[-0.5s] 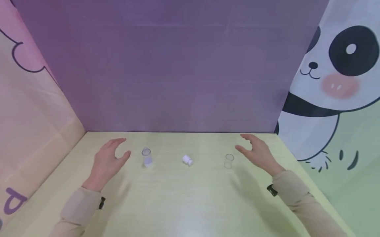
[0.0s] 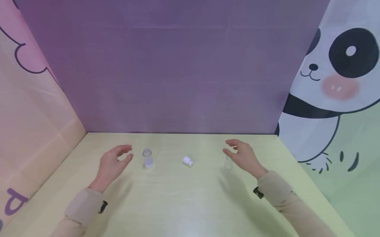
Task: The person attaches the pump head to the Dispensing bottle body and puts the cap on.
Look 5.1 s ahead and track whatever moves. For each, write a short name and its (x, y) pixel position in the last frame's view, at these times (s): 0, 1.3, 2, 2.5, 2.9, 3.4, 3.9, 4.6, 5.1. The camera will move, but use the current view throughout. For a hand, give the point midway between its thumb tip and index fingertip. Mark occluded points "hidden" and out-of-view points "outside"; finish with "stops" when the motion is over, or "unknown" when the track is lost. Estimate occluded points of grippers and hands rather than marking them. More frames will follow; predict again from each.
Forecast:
white pump head: (188, 161) (188, 161) (188, 161) (187, 159) (187, 159) (186, 159) (187, 159) (185, 154) (189, 151)
left hand: (133, 150) (146, 158) (149, 160) (150, 159) (151, 159) (150, 158) (150, 158) (153, 158) (155, 156)
right hand: (225, 146) (196, 158) (190, 162) (186, 162) (187, 161) (187, 161) (188, 161) (186, 155) (189, 151)

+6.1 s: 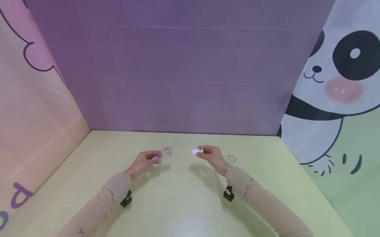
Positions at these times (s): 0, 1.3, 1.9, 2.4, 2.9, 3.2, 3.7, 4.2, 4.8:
clear dispensing bottle body: (161, 155) (174, 158) (175, 159) (178, 158) stops
left hand: (162, 156) (174, 160) (176, 160) (178, 159) stops
right hand: (197, 150) (192, 150) (190, 152) (190, 150) stops

